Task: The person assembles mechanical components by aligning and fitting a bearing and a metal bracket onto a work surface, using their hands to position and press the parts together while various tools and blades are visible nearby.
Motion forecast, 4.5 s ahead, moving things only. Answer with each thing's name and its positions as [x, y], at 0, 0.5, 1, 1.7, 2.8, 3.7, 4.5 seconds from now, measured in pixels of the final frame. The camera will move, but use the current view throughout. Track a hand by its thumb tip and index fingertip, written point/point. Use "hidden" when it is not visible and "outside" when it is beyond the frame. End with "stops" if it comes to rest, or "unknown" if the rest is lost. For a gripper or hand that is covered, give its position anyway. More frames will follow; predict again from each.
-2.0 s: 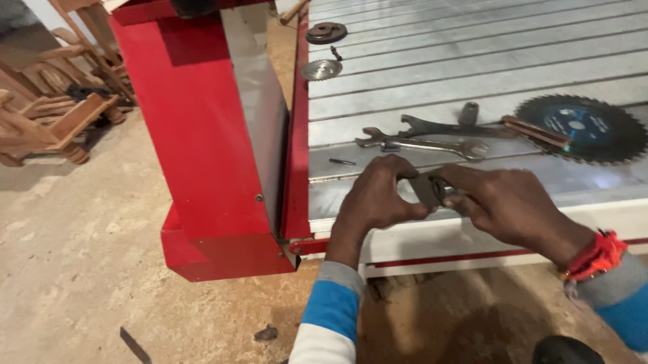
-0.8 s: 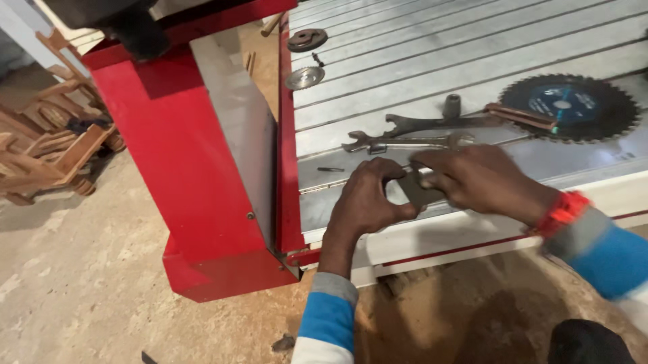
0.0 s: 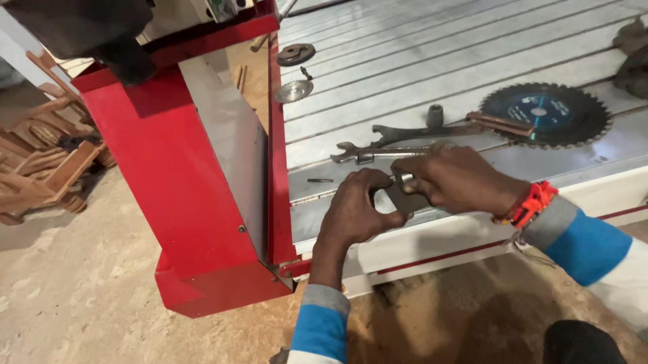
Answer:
round steel bearing-like collet nut: [406, 181] [429, 196] [418, 179] [432, 188] [408, 190] [384, 185] [388, 194]
left hand: [403, 220]/[388, 186] [405, 216]/[389, 181] [404, 218]/[390, 184] [406, 217]/[393, 184] [395, 211]/[380, 179] [397, 217]/[358, 139] [395, 216]/[361, 141]
right hand: [413, 187]/[396, 169] [428, 205]/[411, 175] [424, 187]/[407, 159] [433, 198]/[416, 168] [410, 204]/[390, 169] [387, 191]/[367, 167] [390, 199]/[370, 178]

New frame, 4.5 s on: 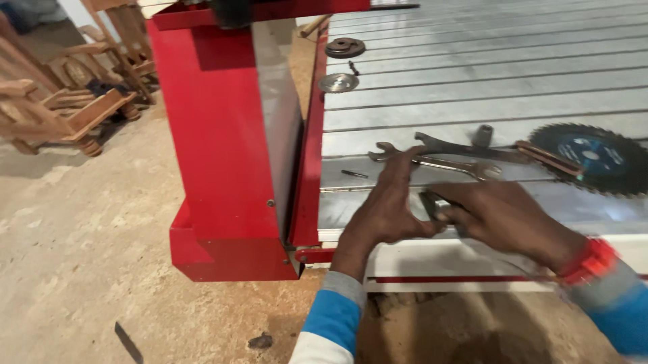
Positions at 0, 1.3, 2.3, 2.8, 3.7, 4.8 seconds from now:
round steel bearing-like collet nut: [438, 206] [426, 189] [455, 153] [477, 154] [435, 192] [437, 197]
left hand: [441, 229]/[422, 148] [437, 231]/[427, 148] [435, 231]/[425, 158] [433, 228]/[426, 181] [437, 226]/[422, 180] [437, 230]/[417, 157]
right hand: [440, 211]/[422, 186] [434, 202]/[424, 177] [464, 157]/[455, 150] [500, 142]/[469, 146] [438, 203]/[428, 175] [435, 205]/[427, 178]

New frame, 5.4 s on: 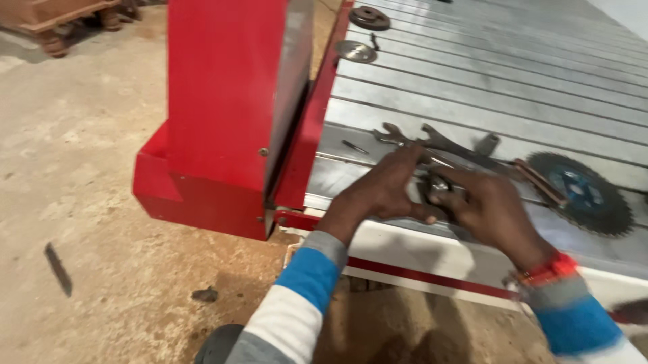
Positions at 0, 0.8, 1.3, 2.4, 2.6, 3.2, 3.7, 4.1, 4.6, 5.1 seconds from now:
round steel bearing-like collet nut: [437, 187] [430, 179] [444, 202] [437, 198] [424, 182] [443, 209] [437, 189] [437, 187] [442, 211] [438, 197]
left hand: [434, 223]/[425, 142] [430, 224]/[428, 154] [434, 225]/[436, 148] [429, 226]/[432, 151] [424, 227]/[425, 152] [433, 232]/[440, 155] [436, 232]/[443, 161] [439, 234]/[442, 158] [428, 227]/[437, 152] [429, 228]/[434, 149]
right hand: [437, 202]/[436, 170] [435, 193]/[431, 161] [443, 215]/[438, 182] [436, 207]/[432, 173] [426, 196]/[427, 170] [440, 220]/[438, 187] [443, 203]/[440, 175] [444, 196]/[435, 170] [439, 215]/[433, 184] [444, 212]/[435, 181]

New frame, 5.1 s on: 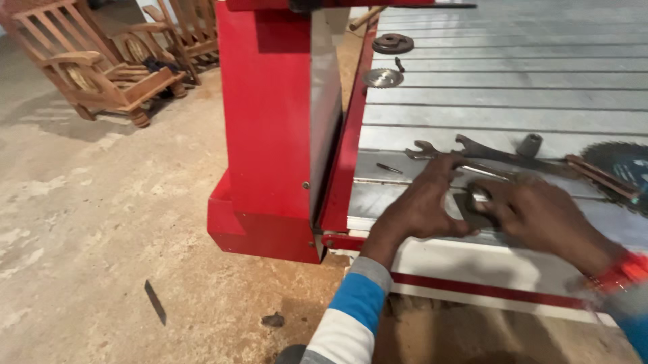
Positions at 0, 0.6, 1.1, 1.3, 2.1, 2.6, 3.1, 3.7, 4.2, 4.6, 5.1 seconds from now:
round steel bearing-like collet nut: [480, 198] [483, 207] [482, 208] [476, 196] [490, 191] [492, 190] [504, 190] [519, 181] [487, 201] [481, 202] [484, 213]
left hand: [474, 232]/[465, 153] [479, 233]/[470, 155] [476, 235]/[472, 161] [477, 234]/[470, 173] [471, 222]/[459, 193] [471, 227]/[464, 196] stops
right hand: [489, 213]/[474, 183] [486, 210]/[474, 190] [487, 218]/[478, 191] [479, 201]/[473, 186] [487, 198]/[488, 178] [504, 194]/[491, 184] [523, 183]/[505, 183] [548, 171]/[525, 180] [491, 207]/[480, 180] [478, 216]/[474, 189] [485, 226]/[477, 194]

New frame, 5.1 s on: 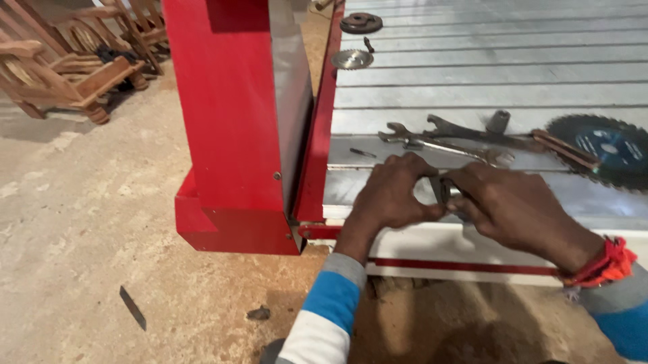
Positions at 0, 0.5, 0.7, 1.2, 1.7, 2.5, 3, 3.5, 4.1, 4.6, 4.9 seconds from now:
round steel bearing-like collet nut: [453, 193] [448, 179] [458, 190] [450, 176] [465, 192] [470, 175] [477, 185] [482, 189] [472, 194] [471, 191] [472, 198]
left hand: [447, 213]/[434, 175] [447, 214]/[434, 178] [449, 213]/[436, 175] [448, 210]/[436, 175] [449, 210]/[440, 173] [461, 213]/[443, 176] [461, 212]/[444, 178] [462, 209]/[450, 170] [462, 214]/[446, 177] [462, 213]/[451, 178] [458, 212]/[443, 175]
right hand: [455, 206]/[445, 175] [456, 191]/[447, 165] [454, 204]/[447, 172] [451, 182]/[444, 154] [464, 200]/[454, 165] [473, 193]/[465, 163] [476, 191]/[466, 163] [483, 200]/[470, 165] [473, 203]/[463, 173] stops

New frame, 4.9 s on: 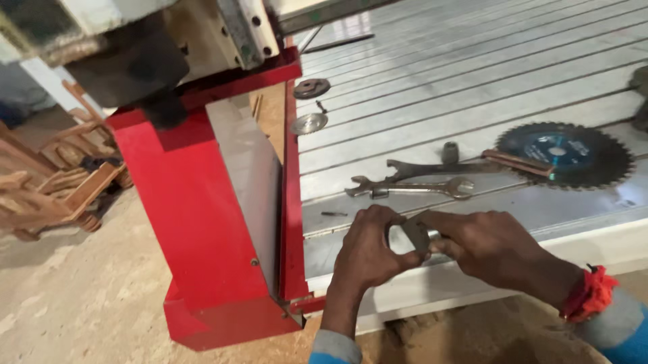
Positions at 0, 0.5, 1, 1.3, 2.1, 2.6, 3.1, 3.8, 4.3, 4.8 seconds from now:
round steel bearing-like collet nut: [431, 238] [411, 218] [416, 228] [412, 221] [420, 235] [410, 219] [415, 234] stops
right hand: [430, 244]/[414, 215] [417, 227]/[405, 199] [418, 234]/[403, 208] [420, 226]/[403, 202] [420, 239]/[402, 208] [414, 237]/[401, 204] [415, 246]/[399, 211] [422, 251]/[410, 223] [427, 244]/[415, 221] [429, 237]/[403, 215]

